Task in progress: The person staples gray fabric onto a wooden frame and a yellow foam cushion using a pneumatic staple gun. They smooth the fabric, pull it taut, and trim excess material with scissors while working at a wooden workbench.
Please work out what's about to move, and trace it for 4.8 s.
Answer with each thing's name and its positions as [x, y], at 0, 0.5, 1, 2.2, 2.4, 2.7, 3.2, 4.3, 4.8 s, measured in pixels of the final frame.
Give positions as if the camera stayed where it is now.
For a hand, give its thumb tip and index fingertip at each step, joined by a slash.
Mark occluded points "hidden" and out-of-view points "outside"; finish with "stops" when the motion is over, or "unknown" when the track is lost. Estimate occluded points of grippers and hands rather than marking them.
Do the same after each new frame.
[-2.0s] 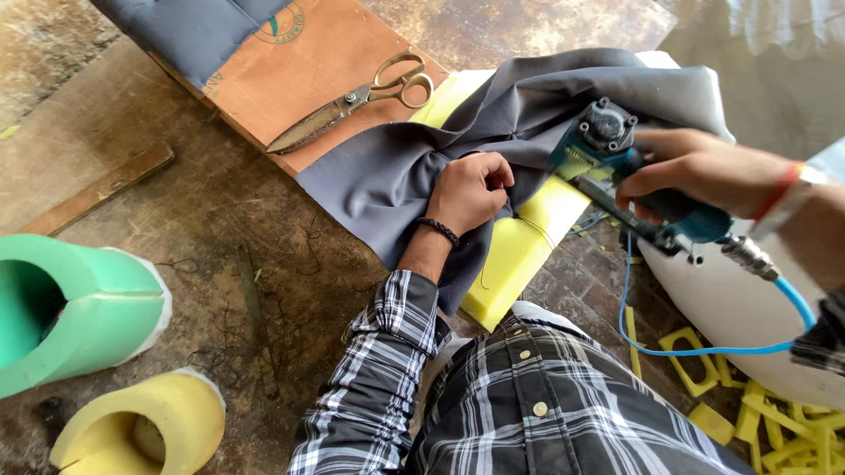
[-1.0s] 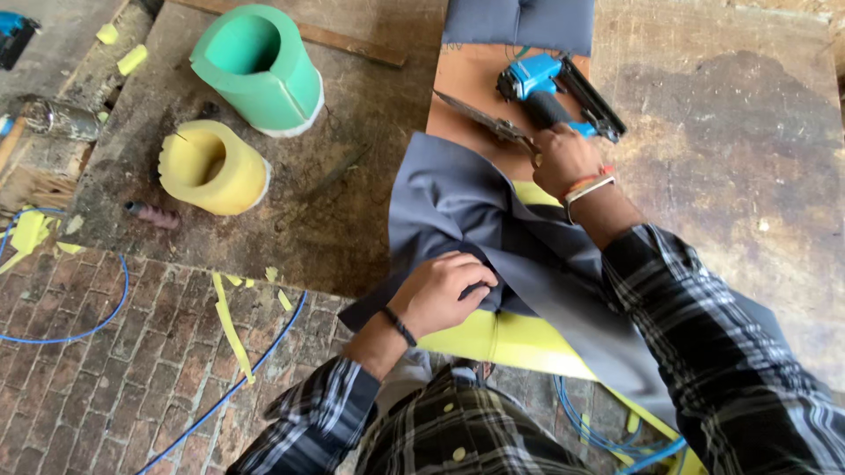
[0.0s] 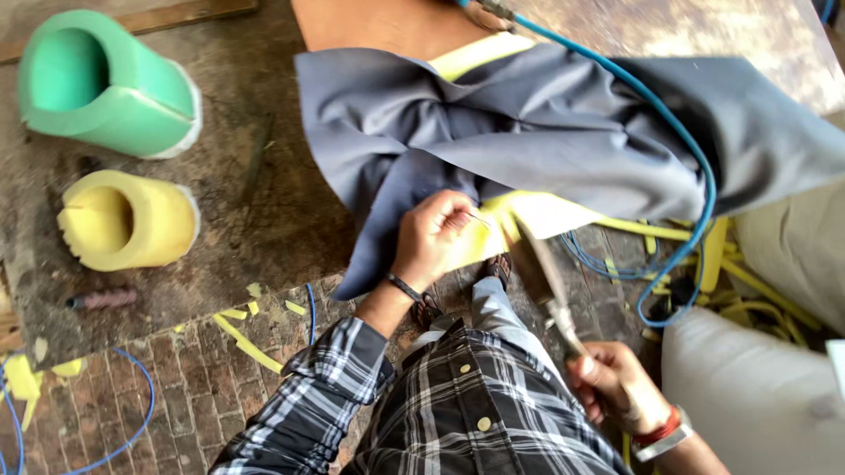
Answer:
large brass-handled scissors: [558, 317] [526, 307] [527, 304] [549, 281] [557, 284] [554, 281] [459, 99] outside outside
gray fabric sheet: [541, 132] [541, 132] [541, 132] [541, 132] [541, 132] [541, 132] [541, 132] [533, 143] [610, 130]
left hand: [473, 213]/[469, 210] [476, 231]/[469, 228] [471, 234]/[468, 232] [461, 238]/[458, 235] [461, 241]/[456, 238] [455, 247]/[452, 247] [284, 315]/[268, 289] [421, 201]/[417, 212] [435, 175]/[423, 139]
right hand: [574, 354]/[574, 379] [545, 335]/[553, 373] [546, 335]/[562, 366] [582, 308]/[602, 331] [584, 313]/[609, 332] [588, 315]/[610, 328] [477, 158]/[490, 172] [394, 269]/[426, 202] [521, 155]/[517, 123]

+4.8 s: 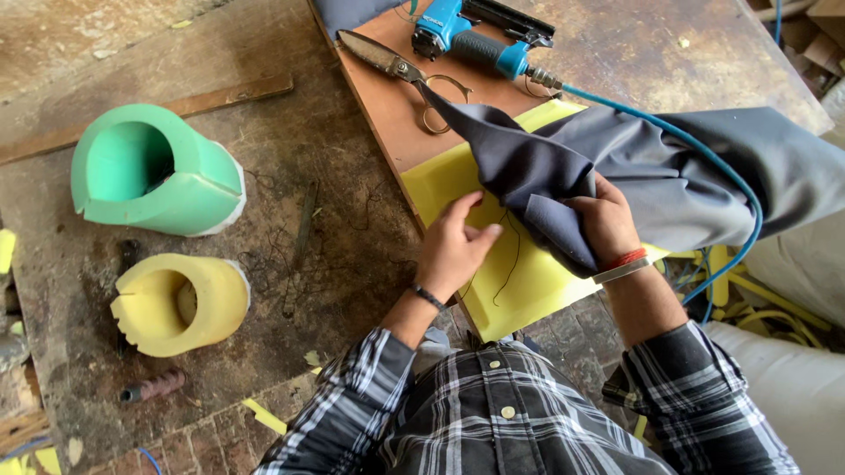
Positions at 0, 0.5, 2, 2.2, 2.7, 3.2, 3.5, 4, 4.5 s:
gray fabric sheet: [640, 172] [628, 171] [611, 180] [617, 188] [632, 186] [631, 189] [630, 189] [623, 179] [615, 169]
left hand: [494, 226]/[477, 194] [494, 218]/[495, 223] [418, 227]/[432, 226] [428, 225]/[435, 235] [482, 235]/[451, 222] [468, 211]/[471, 227] [467, 214]/[464, 236] [456, 221]/[451, 239] [464, 226]/[455, 231]
right hand: [568, 200]/[559, 173] [505, 205]/[514, 197] [467, 313]/[445, 307] [566, 270]/[553, 249] [551, 243]/[553, 235] [520, 252]/[519, 242] [517, 248]/[511, 244] [495, 189]/[484, 184] [478, 203]/[475, 182]

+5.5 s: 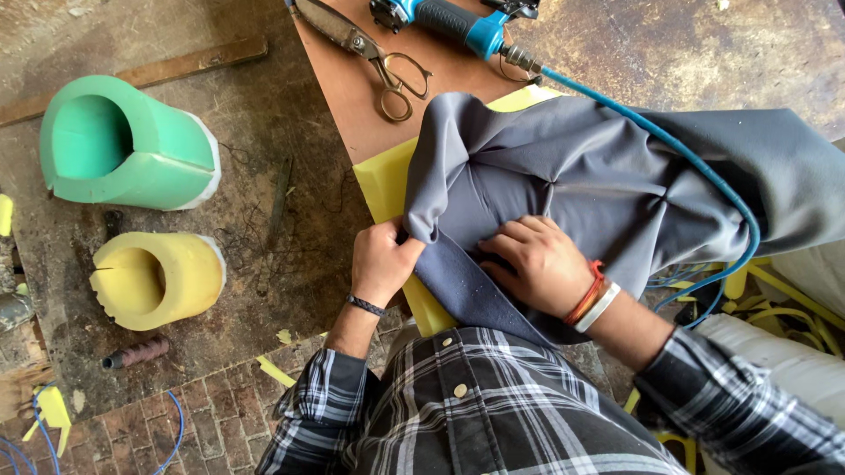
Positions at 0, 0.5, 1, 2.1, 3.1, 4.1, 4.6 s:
blue pneumatic staple gun: [449, 18] [449, 18] [449, 18] [449, 18] outside [487, 175] [473, 180]
gray fabric sheet: [594, 185] [611, 200] [612, 210] [573, 196] [539, 181] [522, 240] [522, 240]
blue air hose: [700, 165] [700, 165] [700, 165] [700, 165] [779, 156] [711, 273] [704, 292]
left hand: [430, 228]/[420, 230] [426, 223]/[419, 221] [424, 235]/[420, 228] [431, 226]/[425, 216] [424, 210]/[420, 201] [426, 202]/[426, 195] [395, 191]/[405, 188]
right hand: [487, 266]/[485, 243] [458, 238]/[460, 220] [525, 171]/[527, 149] [445, 223]/[440, 213] [512, 19]/outside [527, 199]/[551, 179] [519, 204]/[541, 189]

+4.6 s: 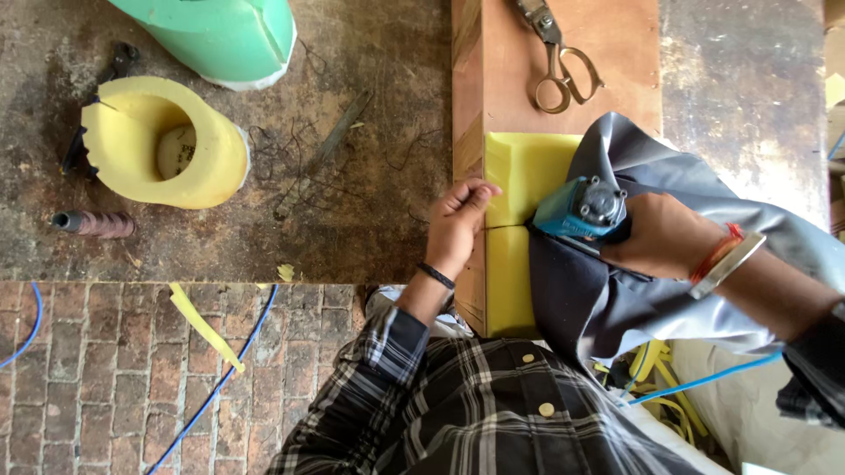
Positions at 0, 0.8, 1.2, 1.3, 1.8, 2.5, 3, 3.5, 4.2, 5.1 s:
blue pneumatic staple gun: [584, 215] [588, 220] [709, 78] [672, 30] [620, 58] stops
large brass-handled scissors: [549, 32] [549, 32] [549, 32] [549, 32] [546, 30] [555, 326] [500, 353] [500, 361] [528, 50] [514, 30]
gray fabric sheet: [647, 293] [647, 293] [647, 293] [647, 293] [647, 293] [647, 293] [647, 293] [647, 293] [647, 293] [659, 269]
blue air hose: [713, 377] [684, 386] [745, 336] [739, 302] [702, 272] stops
left hand: [485, 191]/[495, 192] [472, 195]/[482, 199] [460, 208]/[478, 209] [458, 214]/[479, 216] [421, 225]/[427, 221] [491, 194]/[495, 208] [503, 243]/[501, 255] [477, 240]/[478, 256] [354, 272]/[327, 239] [455, 207]/[446, 171]
right hand: [603, 251]/[623, 247] [600, 252]/[618, 248] [674, 106]/[688, 89] [642, 67]/[661, 39] [539, 78]/[554, 56] [540, 366]/[524, 386] [501, 388]/[478, 416] [488, 395]/[484, 425] [507, 76]/[511, 93] [584, 279]/[577, 270]

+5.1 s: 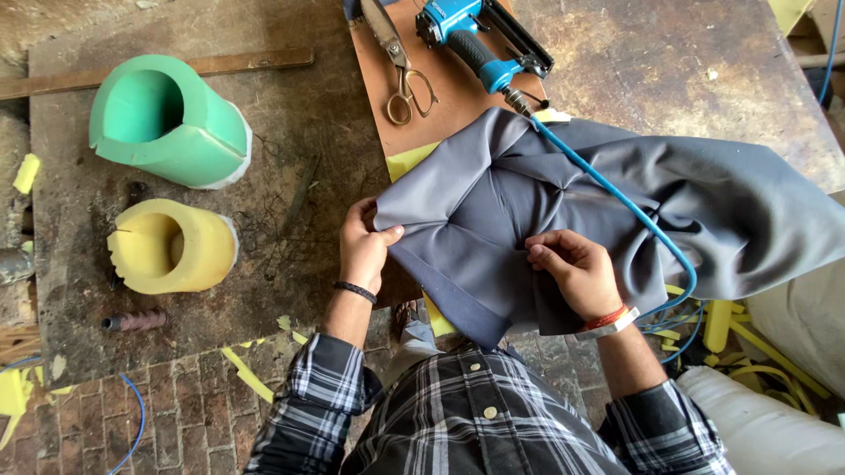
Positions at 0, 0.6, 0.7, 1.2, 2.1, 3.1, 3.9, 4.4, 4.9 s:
blue pneumatic staple gun: [479, 38] [479, 38] [479, 38] [479, 38] [479, 38] [479, 38] [479, 38] [479, 38] [505, 10]
blue air hose: [634, 211] [634, 211] [634, 211] [634, 211] [634, 211] [634, 211] [634, 211] [625, 208] [755, 200]
left hand: [400, 221]/[384, 192] [444, 308]/[459, 301] [427, 302]/[443, 302] [432, 320]/[432, 318] [358, 237]/[352, 227] [431, 164]/[413, 152] [448, 168]/[448, 148] [511, 197]/[503, 154] [508, 192]/[496, 147]
right hand: [536, 250]/[529, 244] [514, 339]/[500, 288] [517, 331]/[501, 285] [546, 326]/[533, 310] [533, 310]/[520, 296] [452, 217]/[460, 166] [595, 157]/[592, 138] [559, 164]/[574, 159] [651, 21]/[659, 15]

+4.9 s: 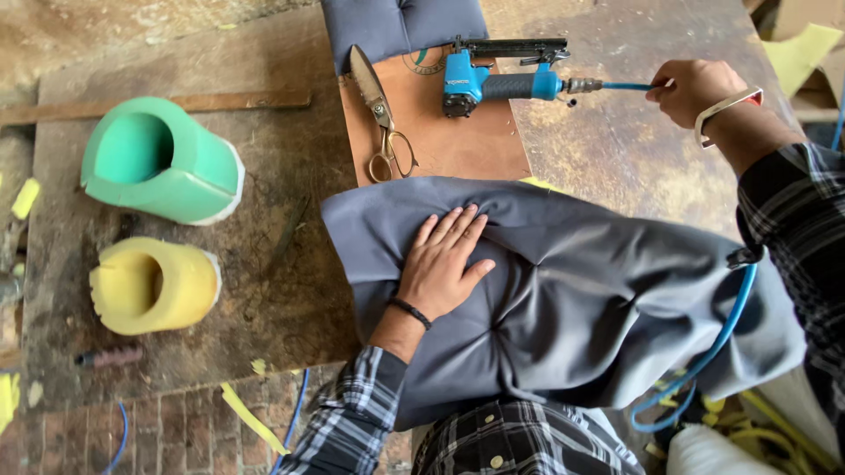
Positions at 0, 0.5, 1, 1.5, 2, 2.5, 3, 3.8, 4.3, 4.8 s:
blue pneumatic staple gun: [498, 77] [486, 57] [462, 68] [376, 103] stops
gray fabric sheet: [548, 290] [533, 260] [514, 264] [518, 263] [507, 259] [436, 276] [447, 278] [423, 286] [409, 279] [401, 279]
blue air hose: [742, 290] [723, 116] [686, 90] [518, 212] stops
left hand: [490, 260]/[481, 214] [456, 231]/[446, 199] [489, 323]/[444, 301] [466, 328]/[404, 324] [457, 329]/[400, 312] [395, 373]/[369, 344] [482, 401]/[473, 388] [503, 299]/[481, 298] [435, 305]/[431, 303] [388, 294]/[383, 294]
right hand: [645, 94]/[654, 88] [693, 148]/[661, 138] [627, 102]/[616, 92] [616, 145]/[612, 117] [611, 226]/[590, 205] [527, 252]/[518, 236] [527, 144]/[517, 151] [468, 235]/[464, 240] [418, 260]/[431, 238] [436, 261]/[464, 243]

